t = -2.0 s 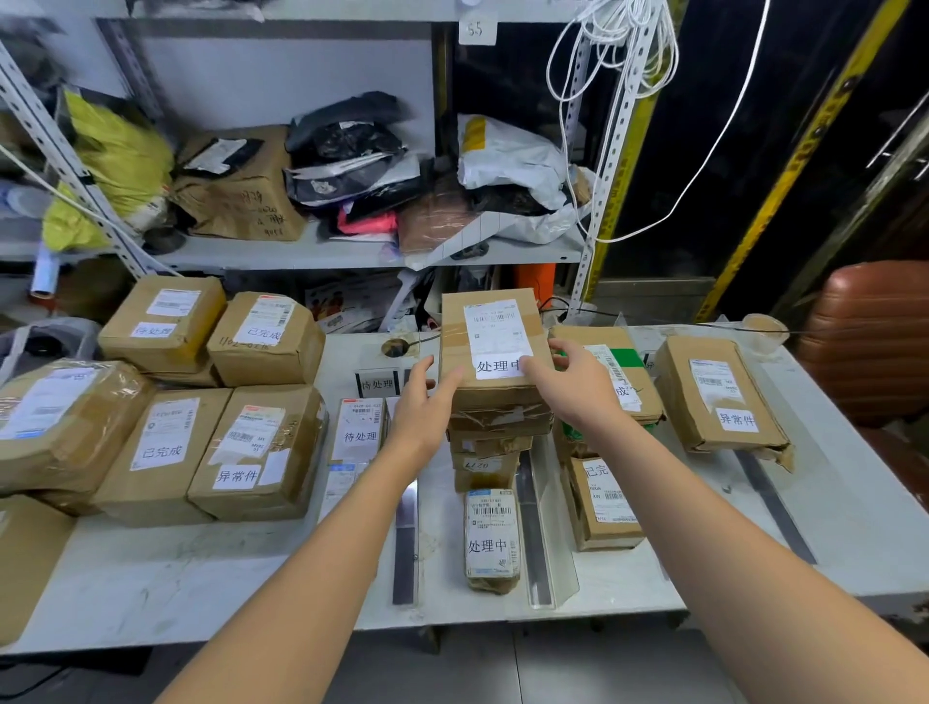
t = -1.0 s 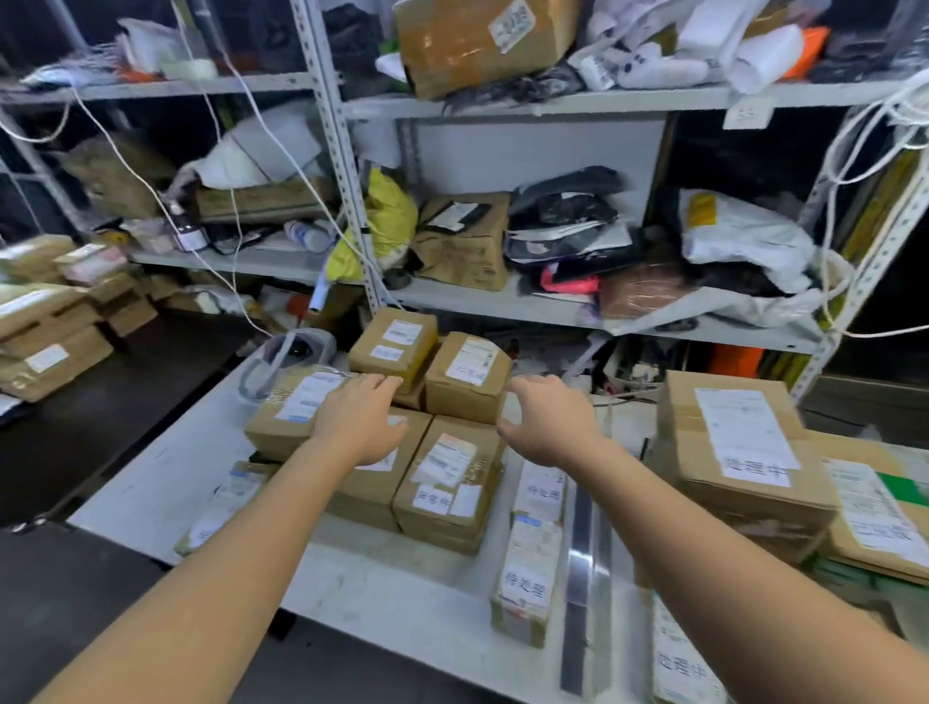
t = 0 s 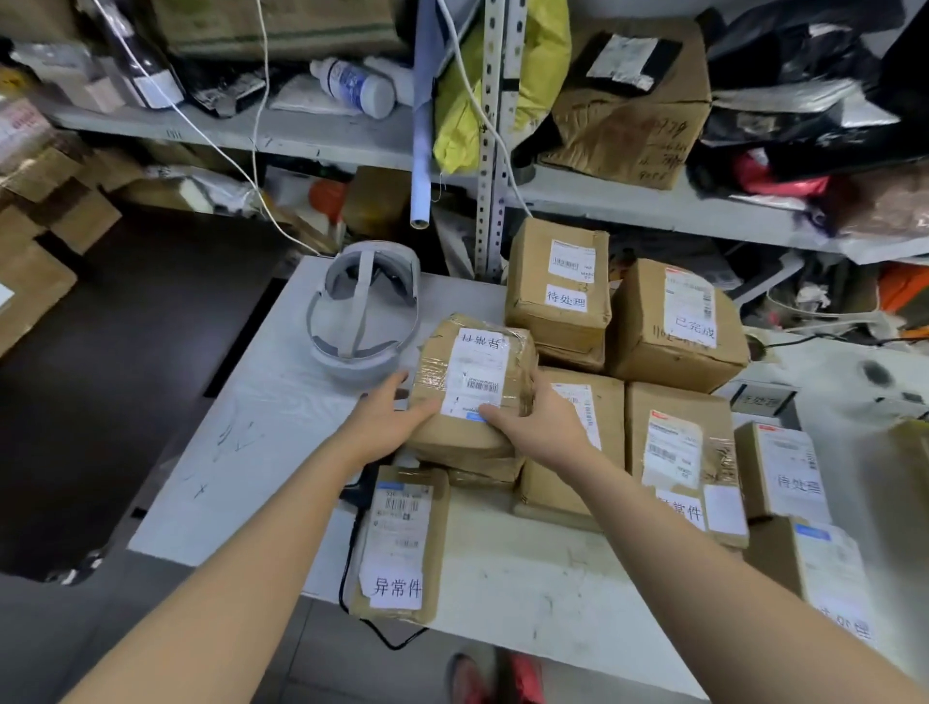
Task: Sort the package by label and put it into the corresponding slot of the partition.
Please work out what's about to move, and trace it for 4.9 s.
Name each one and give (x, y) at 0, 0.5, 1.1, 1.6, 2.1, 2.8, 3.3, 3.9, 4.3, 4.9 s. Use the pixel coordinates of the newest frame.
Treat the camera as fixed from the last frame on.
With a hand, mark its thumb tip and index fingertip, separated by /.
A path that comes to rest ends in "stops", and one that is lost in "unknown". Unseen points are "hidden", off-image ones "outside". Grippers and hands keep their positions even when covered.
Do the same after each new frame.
crumpled tape-wrapped box labeled 异常件: (473, 386) (475, 390) (568, 405) outside outside outside outside outside outside outside
left hand: (444, 396)/(413, 370) (454, 405)/(438, 370) (561, 420)/(539, 373) outside outside unknown
right hand: (483, 408)/(516, 369) (487, 415)/(518, 374) (602, 446)/(631, 398) outside outside unknown

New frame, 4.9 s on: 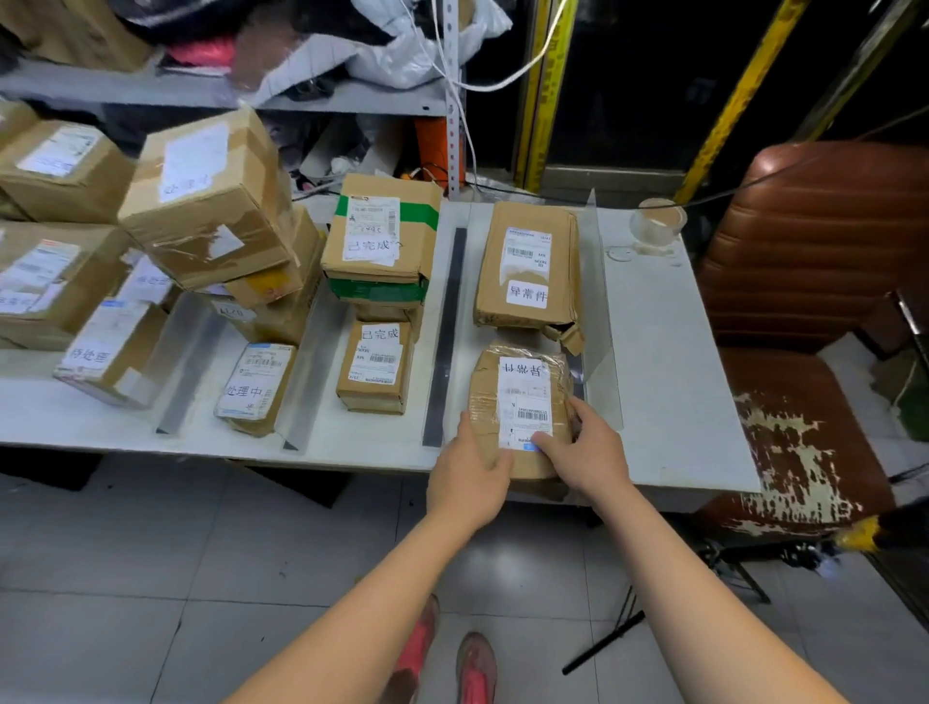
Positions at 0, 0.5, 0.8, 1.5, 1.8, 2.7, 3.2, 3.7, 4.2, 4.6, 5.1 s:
crumpled tape-wrapped box labeled 异常件: (521, 411) (514, 435) stops
narrow box with blue-marked label 异常件: outside outside outside outside outside outside outside outside (46, 283) (276, 307) (507, 372)
left hand: (513, 444)/(480, 407) (236, 376)/(215, 335) outside outside outside outside outside outside outside (45, 291)/(99, 253) (427, 376)/(445, 347)
right hand: (537, 431)/(563, 393) (318, 366)/(330, 303) (85, 347)/(98, 290) outside outside outside outside outside outside (56, 309)/(95, 280) (456, 384)/(482, 359)

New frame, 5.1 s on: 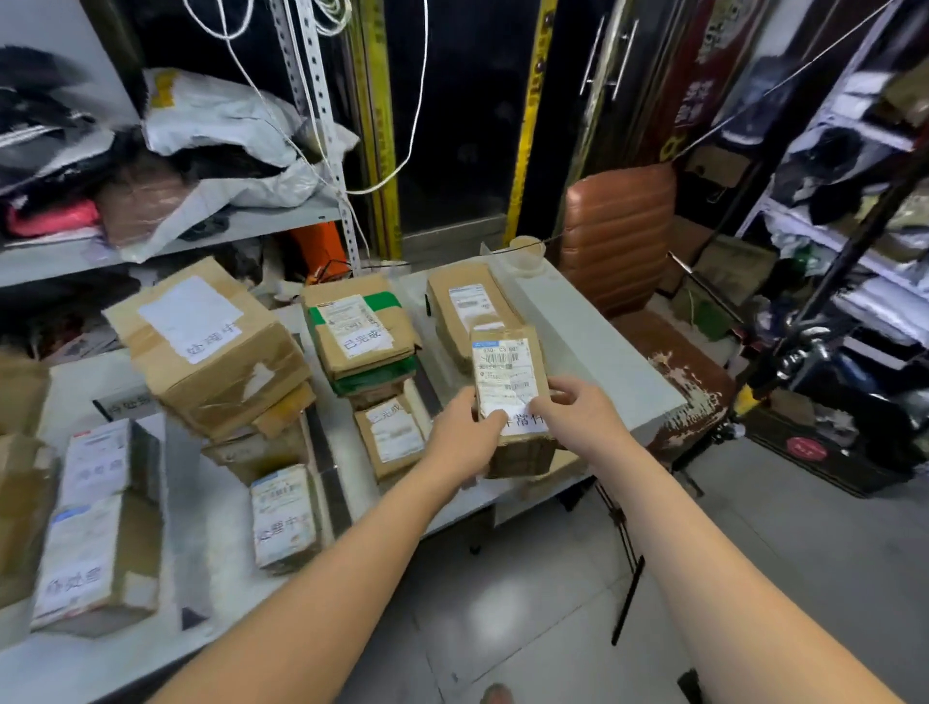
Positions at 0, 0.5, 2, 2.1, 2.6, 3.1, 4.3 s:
narrow box with blue-marked label 异常件: (511, 395) (531, 384) stops
cardboard box with red-marked label 异常件: (20, 515) (20, 515) (20, 515) (20, 515) (20, 515) (20, 515) outside
left hand: (505, 407)/(496, 384) (536, 397)/(521, 378) outside outside outside (104, 482)/(71, 474) outside
right hand: (528, 403)/(528, 380) (552, 381)/(547, 367) (88, 447)/(82, 383) (34, 472)/(31, 407) (35, 521)/(57, 463) (22, 584)/(94, 513) outside/(26, 482)

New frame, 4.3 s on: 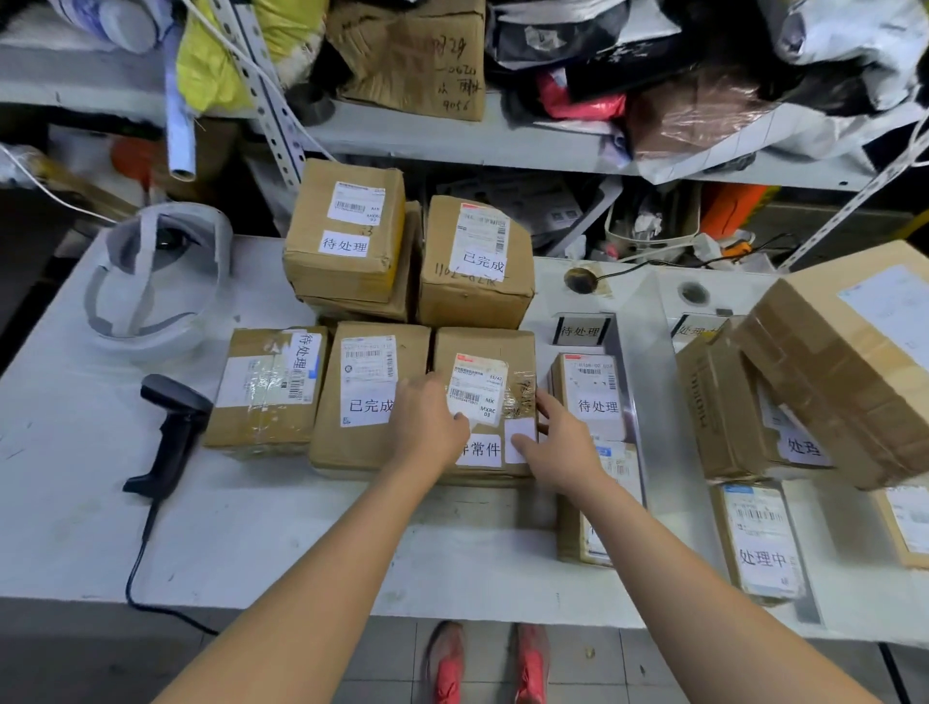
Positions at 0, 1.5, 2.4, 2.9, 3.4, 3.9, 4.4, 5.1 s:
cardboard box with red-marked label 异常件: (483, 402) (476, 391) outside outside outside outside outside outside
left hand: (453, 413)/(448, 395) (443, 441)/(411, 371) outside outside outside outside outside outside
right hand: (518, 437)/(538, 391) (542, 477)/(528, 418) outside outside outside outside outside outside

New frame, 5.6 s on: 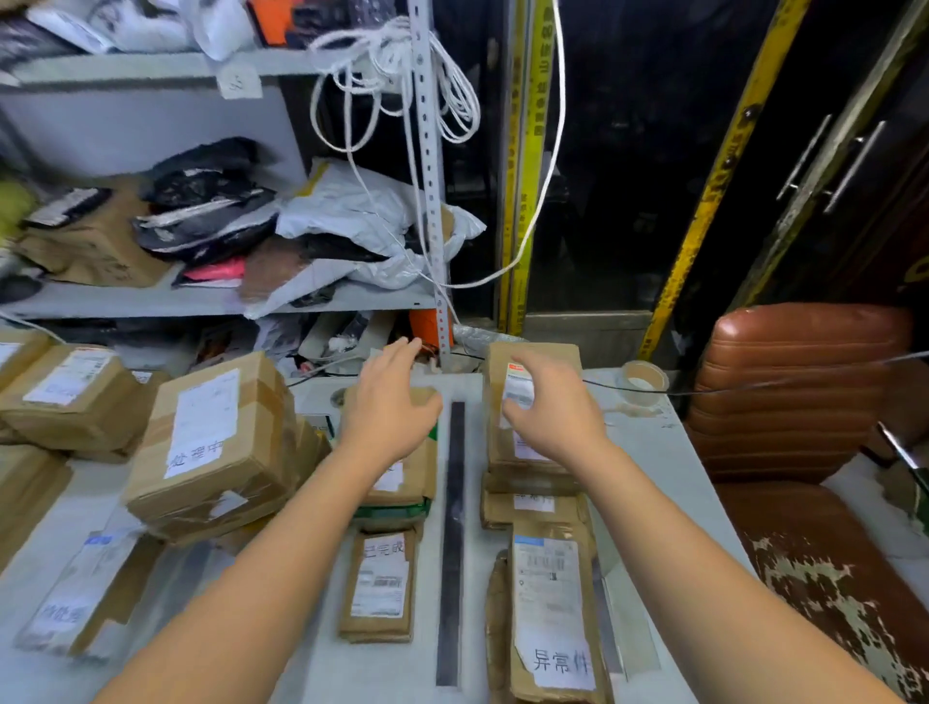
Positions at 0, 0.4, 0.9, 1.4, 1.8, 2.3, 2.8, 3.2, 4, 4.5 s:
small cardboard box labeled 待处理: (14, 363) (14, 363) (14, 363) (14, 363) (14, 363) (6, 377) (4, 374) outside outside outside
left hand: (431, 387)/(407, 332) (182, 411)/(135, 354) outside outside outside outside outside outside outside outside
right hand: (501, 398)/(507, 349) (294, 404)/(303, 341) outside outside outside outside outside outside outside outside

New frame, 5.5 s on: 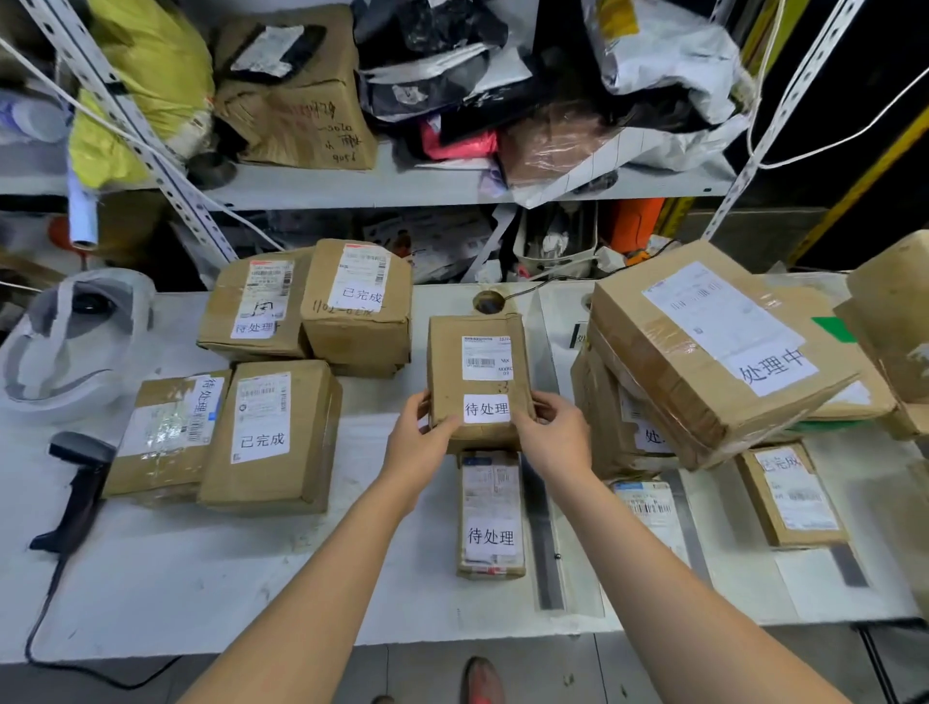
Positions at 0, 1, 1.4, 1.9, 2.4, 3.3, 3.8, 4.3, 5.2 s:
cardboard box labeled 已完成: (357, 303) (357, 303) (357, 303) (357, 293) (338, 272) (365, 442) (548, 703) outside (927, 541)
left hand: (458, 411)/(433, 389) (379, 367)/(350, 322) (313, 299)/(291, 267) (333, 303)/(317, 273) (311, 290)/(292, 248) (316, 476)/(279, 388) outside/(451, 578) outside/(883, 664) outside/(863, 505)
right hand: (515, 398)/(527, 392) (459, 366)/(470, 329) (386, 313)/(405, 278) (374, 310)/(396, 299) (349, 293)/(373, 277) (415, 487)/(453, 428) outside/(662, 672) outside outside

